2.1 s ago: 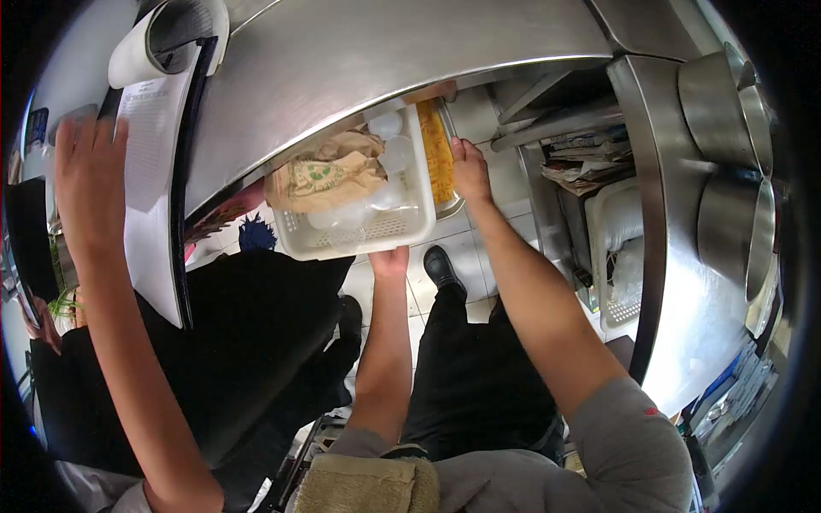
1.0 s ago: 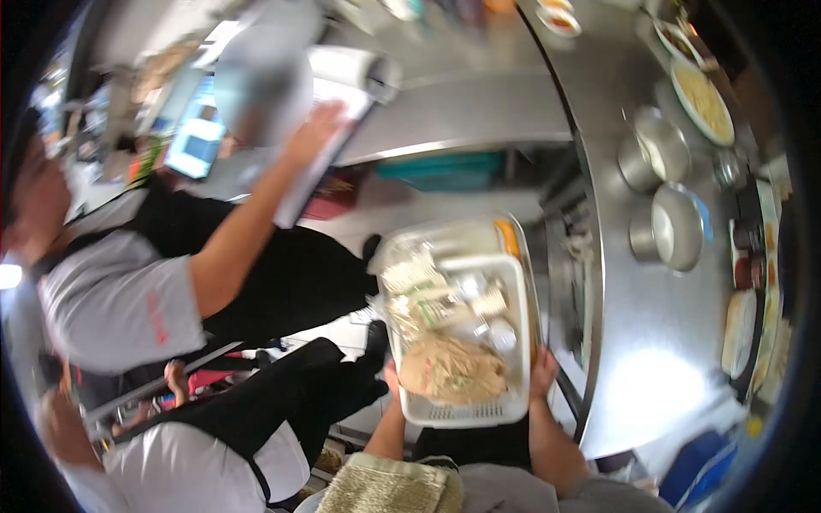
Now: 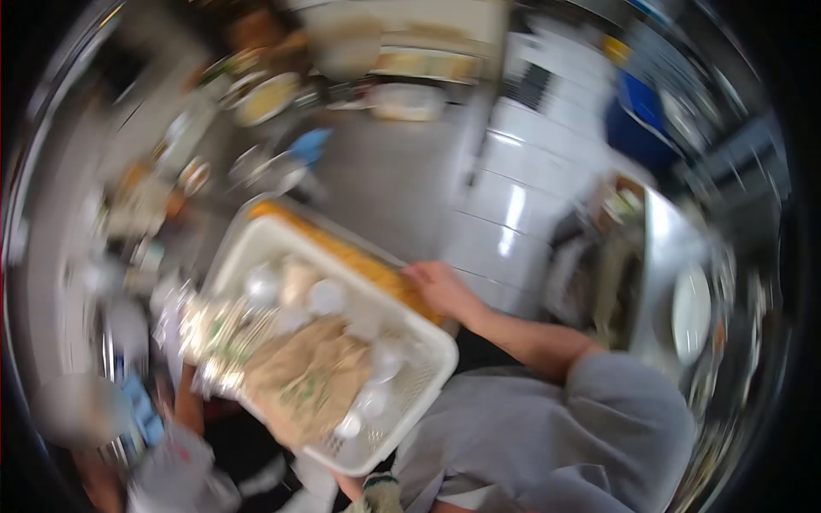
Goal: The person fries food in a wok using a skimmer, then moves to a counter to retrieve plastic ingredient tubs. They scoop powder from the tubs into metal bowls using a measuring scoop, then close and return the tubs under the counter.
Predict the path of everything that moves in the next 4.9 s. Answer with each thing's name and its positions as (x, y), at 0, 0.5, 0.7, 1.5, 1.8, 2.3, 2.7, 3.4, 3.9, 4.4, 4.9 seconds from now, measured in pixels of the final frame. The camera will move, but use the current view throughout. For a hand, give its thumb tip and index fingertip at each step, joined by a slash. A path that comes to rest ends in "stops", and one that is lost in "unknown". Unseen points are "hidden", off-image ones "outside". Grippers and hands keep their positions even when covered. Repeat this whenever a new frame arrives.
metal tray stacked with white basket of supplies: (321, 336) (431, 286) (467, 267) (419, 208) (394, 198) (376, 197) stops
teal plastic tub: (261, 299) (261, 299) (261, 299) (261, 299) (261, 299) (261, 299) (268, 306) (282, 319) (300, 313) (301, 304) (301, 304)
teal tub lid: (243, 295) (243, 295) (243, 295) (243, 295) (243, 295) hidden hidden (288, 320) (321, 316) (333, 314) (327, 310)
left hand: (304, 389)/(314, 381) (328, 360)/(336, 351) (373, 315)/(381, 314) (416, 289)/(417, 292) (405, 270)/(411, 276) (271, 317)/(274, 314) (252, 315)/(255, 305) (279, 354)/(290, 346) (274, 341)/(277, 343) (280, 332)/(289, 346) (272, 333)/(288, 345)
right hand: (419, 279)/(420, 286) (551, 289)/(535, 302) (570, 289)/(557, 302) (499, 161)/(492, 167) (524, 188)/(507, 194) (359, 306)/(364, 306) (334, 321)/(335, 322) (314, 288)/(323, 294) (373, 280)/(378, 287) (407, 281)/(413, 289) (389, 282)/(394, 286)

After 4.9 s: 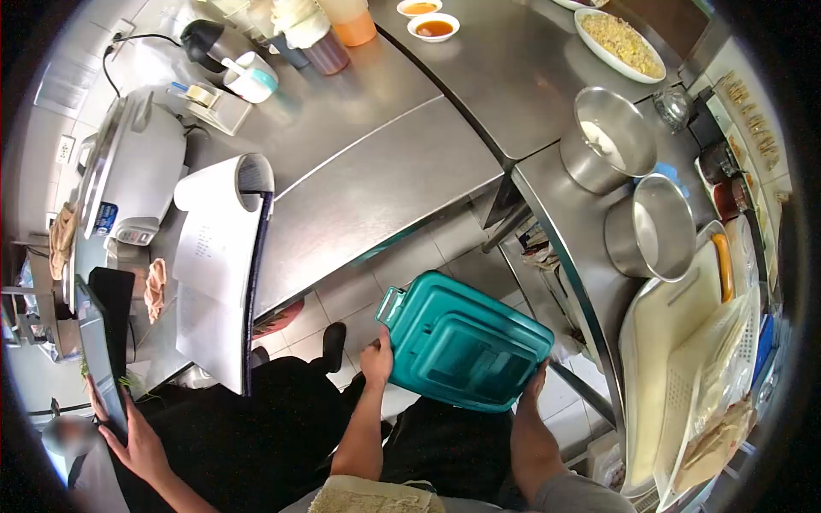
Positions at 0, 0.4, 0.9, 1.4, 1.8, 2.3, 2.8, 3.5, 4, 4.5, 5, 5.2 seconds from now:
teal tub lid: (468, 344) (446, 384) (433, 344) (437, 243) (424, 186) stops
steel pot with spoon: (608, 139) (608, 139) (608, 139) (608, 139) (608, 139) (608, 139) (608, 139) (608, 139) (608, 139) (608, 139) (597, 99) (615, 92)
steel pot of white powder: (650, 228) (650, 228) (650, 228) (650, 228) (650, 228) (650, 228) (650, 228) (648, 224) (608, 286) (652, 206) (656, 199) (656, 199)
left hand: (382, 328)/(383, 343) (311, 366)/(335, 380) (262, 346)/(279, 333) (383, 373)/(409, 360) (382, 334)/(396, 334) (411, 330)/(374, 311) (427, 336)/(405, 306) (470, 408)/(469, 392) (476, 404)/(475, 391) (474, 413)/(475, 399) (459, 406)/(460, 393) (463, 409)/(465, 397)
right hand: (547, 359)/(539, 356) (565, 406)/(557, 393) (583, 409)/(562, 387) (548, 371)/(529, 342) (506, 321)/(489, 314) (520, 363)/(534, 357) (526, 436)/(530, 422) (623, 288)/(633, 268) (607, 356)/(606, 350) (654, 278)/(668, 241) (600, 141)/(594, 130) (633, 195)/(631, 186)

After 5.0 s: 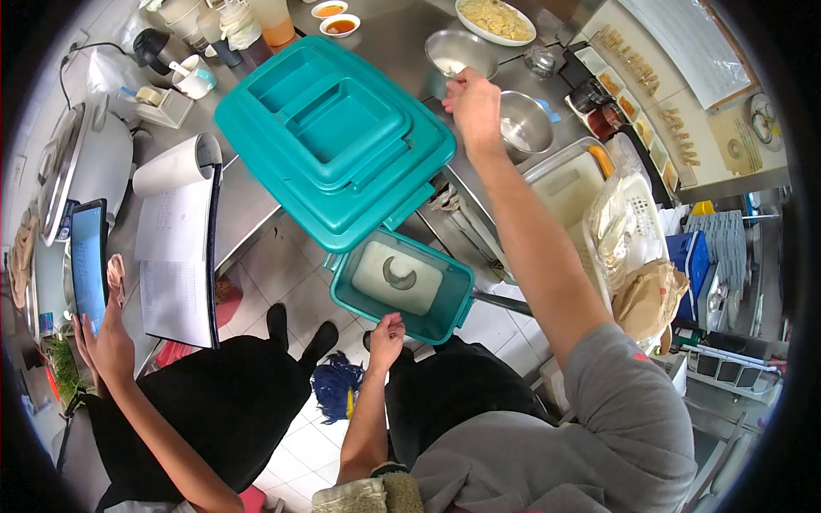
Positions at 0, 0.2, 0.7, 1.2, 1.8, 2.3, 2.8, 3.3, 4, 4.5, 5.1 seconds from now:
steel pot with spoon: (459, 62) (460, 53) (429, 329) (374, 365) (386, 367) (381, 361) (375, 346) (342, 335) (324, 328) (354, 296) (385, 279)
small steel scoop bowl: (399, 272) (399, 272) (399, 272) (399, 272) (402, 269) (395, 272) (378, 277) (395, 272) (394, 256) (410, 241) (412, 249)
left hand: (400, 326)/(397, 315) (403, 325)/(402, 314) (408, 360)/(381, 327) (379, 374)/(371, 369) (389, 375)/(386, 369) (386, 370)/(381, 362) (377, 356)/(370, 350) (347, 343)/(343, 340) (333, 332)/(324, 330) (358, 311)/(329, 307) (384, 290)/(361, 285)
right hand: (456, 86)/(453, 80) (467, 104)/(465, 100) (450, 357)/(442, 353) (417, 297)/(418, 296) (405, 277)/(404, 281) (401, 274)/(403, 272) (382, 284)/(384, 279) (394, 281)/(396, 274) (386, 275)/(387, 265) (407, 270)/(406, 253) (418, 272)/(418, 249)

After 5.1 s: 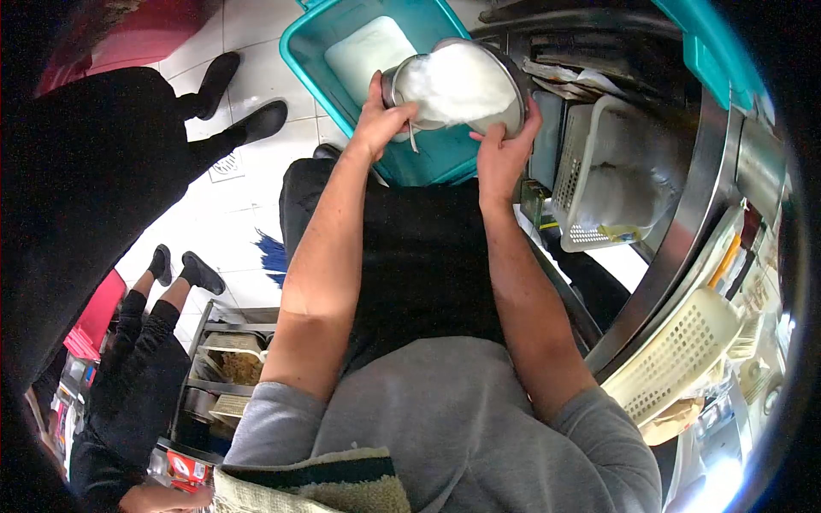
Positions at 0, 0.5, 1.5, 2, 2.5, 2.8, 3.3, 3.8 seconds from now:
steel pot with spoon: (417, 92) (428, 91) (395, 127) (382, 203) hidden hidden hidden hidden
small steel scoop bowl: (477, 87) (490, 90) (529, 123) (401, 78) stops
left hand: (416, 108)/(376, 77) (426, 107)/(399, 75) (383, 150)/(391, 129) (356, 229)/(339, 143) unknown
right hand: (499, 126)/(524, 98) (508, 122)/(538, 100) (524, 157)/(554, 144) (451, 188)/(458, 175) (506, 269)/(513, 243) (493, 277)/(494, 254) (508, 274)/(507, 255) (509, 261)/(507, 244)

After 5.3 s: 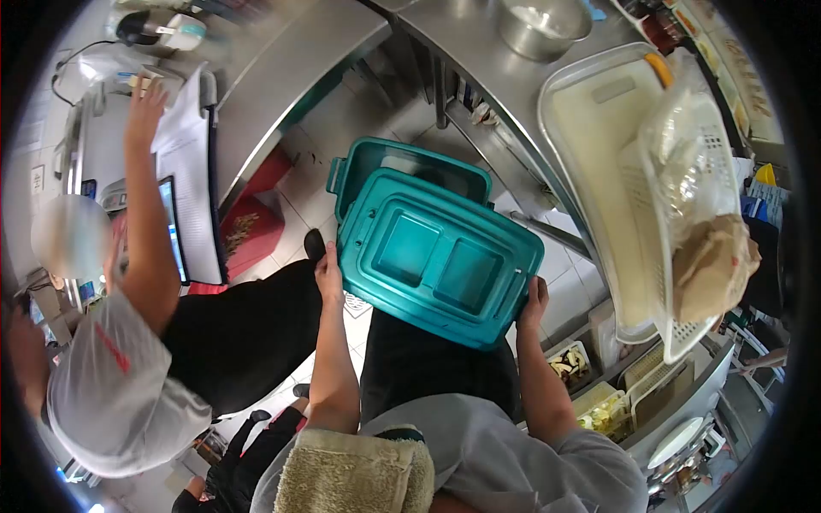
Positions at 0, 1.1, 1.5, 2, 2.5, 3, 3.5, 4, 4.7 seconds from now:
teal plastic tub: (413, 199) (413, 199) (413, 199) (415, 201) (412, 203) (444, 195) stops
teal tub lid: (439, 256) (413, 202) (413, 202) (415, 197) (412, 199) (444, 189) stops
teal plastic tub: (327, 87) (327, 87) (327, 87) (327, 87) (327, 87) (327, 87) (296, 92) (293, 92) (309, 104)
teal tub lid with tape label: hidden (282, 82) (282, 82) (282, 82) (282, 82) (282, 82) (270, 78) (262, 77) (283, 95)
left hand: (331, 243)/(336, 247) (339, 179)/(333, 178) (340, 176)/(335, 177) (341, 171)/(341, 172) (340, 179)/(338, 181) (358, 152)/(361, 153) (260, 111)/(253, 102) (241, 106)/(245, 99) (271, 131)/(283, 112)
right hand: (535, 276)/(526, 275) (493, 201)/(481, 201) (497, 208)/(492, 209) (508, 211)/(497, 210) (484, 215)/(485, 218) (426, 171)/(443, 153) (411, 172)/(434, 146) (411, 174)/(434, 149) unknown

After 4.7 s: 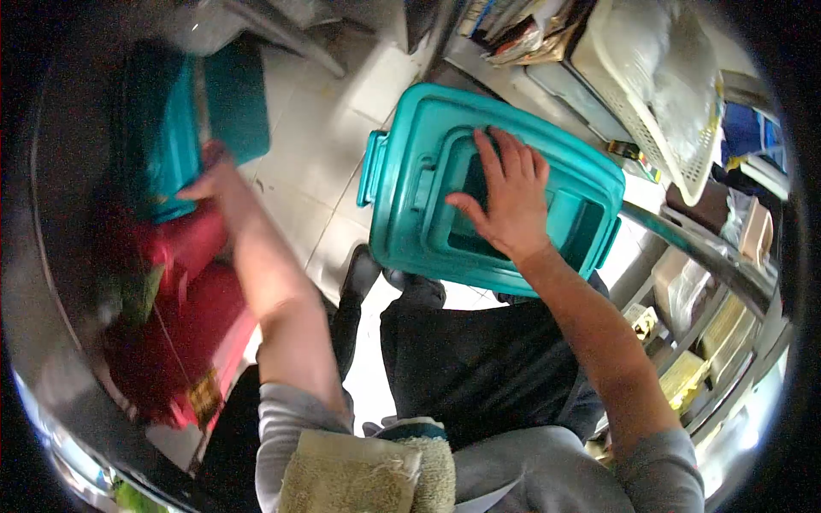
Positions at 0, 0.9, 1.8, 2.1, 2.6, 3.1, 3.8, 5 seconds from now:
teal plastic tub: (212, 122) (243, 165) (299, 222) (290, 222) stops
teal tub lid with tape label: (160, 131) (208, 174) (276, 223) (266, 222) (266, 222) (264, 231) (331, 262) (539, 260)
left hand: (167, 196)/(175, 156) (232, 260)/(253, 231) (369, 328)/(362, 315) (255, 235)/(253, 232) (193, 125)/(178, 130) (216, 242)/(204, 237) (255, 310)/(215, 275) (375, 314)/(357, 292)

